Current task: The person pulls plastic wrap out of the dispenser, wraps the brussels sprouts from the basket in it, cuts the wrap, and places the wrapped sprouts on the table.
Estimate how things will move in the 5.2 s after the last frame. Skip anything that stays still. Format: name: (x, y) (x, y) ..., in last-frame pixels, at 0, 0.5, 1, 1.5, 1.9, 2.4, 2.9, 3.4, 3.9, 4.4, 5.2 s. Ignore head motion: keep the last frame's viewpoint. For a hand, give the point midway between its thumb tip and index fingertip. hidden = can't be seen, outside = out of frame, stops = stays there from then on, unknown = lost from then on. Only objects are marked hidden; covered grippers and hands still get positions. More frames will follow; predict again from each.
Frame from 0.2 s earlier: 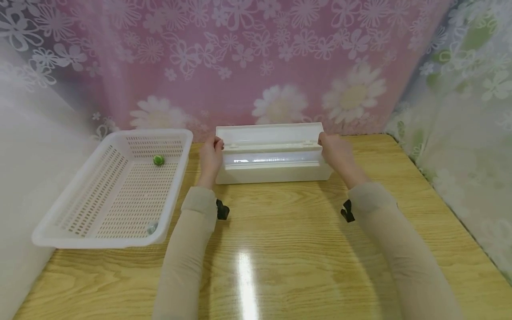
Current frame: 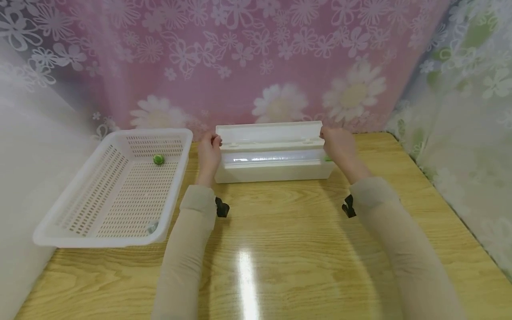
clear plastic wrap sheet: (270, 148) (272, 145) (272, 140) (273, 133) (275, 147) (275, 180) (275, 194) (277, 200) stops
left hand: (225, 137) (221, 130) (215, 118) (207, 109) (203, 136) (210, 192) (216, 222) (223, 232) (227, 232) (225, 233) (228, 240)
right hand: (328, 137) (332, 125) (337, 108) (346, 92) (351, 120) (335, 188) (335, 225) (339, 230) (335, 232) (337, 236) (346, 237)

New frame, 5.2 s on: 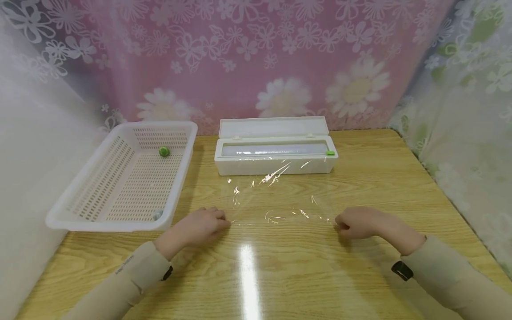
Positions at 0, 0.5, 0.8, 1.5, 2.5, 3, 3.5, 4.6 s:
left hand: (230, 230) (243, 223) (250, 225) (231, 226) (233, 202) (196, 182) (121, 188) (86, 207)
right hand: (346, 229) (297, 222) (297, 221) (339, 221) (315, 196) (301, 199) (267, 189) (197, 167)

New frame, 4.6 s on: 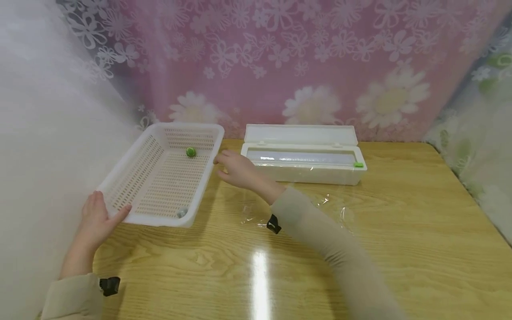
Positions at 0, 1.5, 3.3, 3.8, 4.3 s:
left hand: (119, 199) (121, 203) (134, 227) (138, 231) (140, 233)
right hand: (221, 168) (196, 163) (202, 161) (204, 165) (191, 154)

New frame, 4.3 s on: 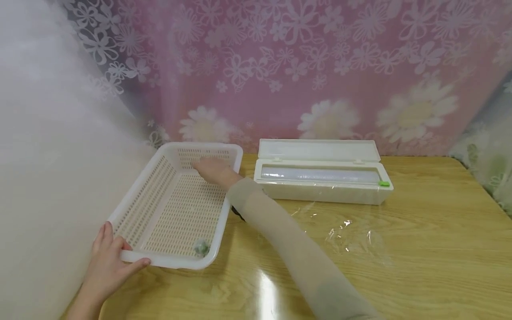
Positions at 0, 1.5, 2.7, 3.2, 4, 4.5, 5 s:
green brussels sprout: hidden (322, 227) (316, 236) stops
left hand: (147, 257) (222, 223) (309, 233) (309, 234) (318, 212) (349, 190) (381, 182)
right hand: (202, 170) (325, 229) (320, 238) (320, 235) (371, 186) (385, 181) (384, 183)

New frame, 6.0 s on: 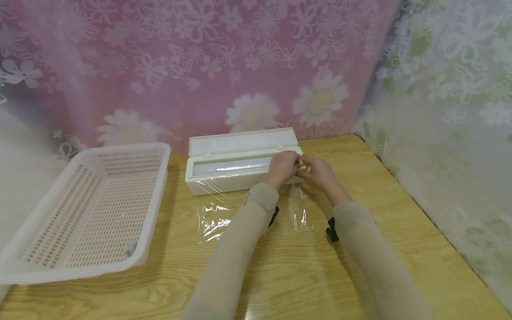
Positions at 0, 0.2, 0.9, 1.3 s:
green slide cutter: (303, 165) (302, 165) (291, 165) (269, 167)
left hand: (303, 166) (303, 167) (293, 167) (273, 169)

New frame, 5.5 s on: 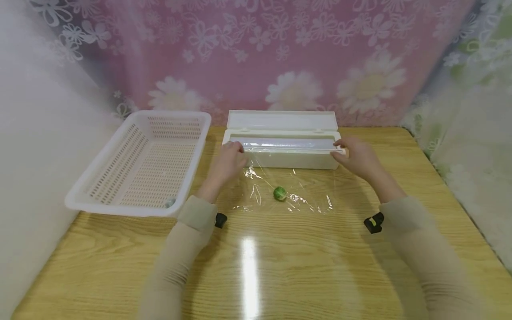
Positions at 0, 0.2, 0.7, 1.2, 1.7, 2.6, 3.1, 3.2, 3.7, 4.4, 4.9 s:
green brussels sprout: (280, 194) (280, 194) (280, 194) (280, 194) (281, 189) (285, 188) (284, 183) (282, 183) (282, 189) (281, 194) (278, 192)
left hand: (252, 159) (265, 194) (255, 208) (255, 199) (254, 183) (287, 192) (284, 187) (283, 186) (286, 190) (280, 191) (284, 196)
right hand: (334, 152) (318, 191) (320, 213) (321, 202) (321, 190) (321, 187) (294, 188) (291, 188) (288, 192) (289, 197) (287, 193)

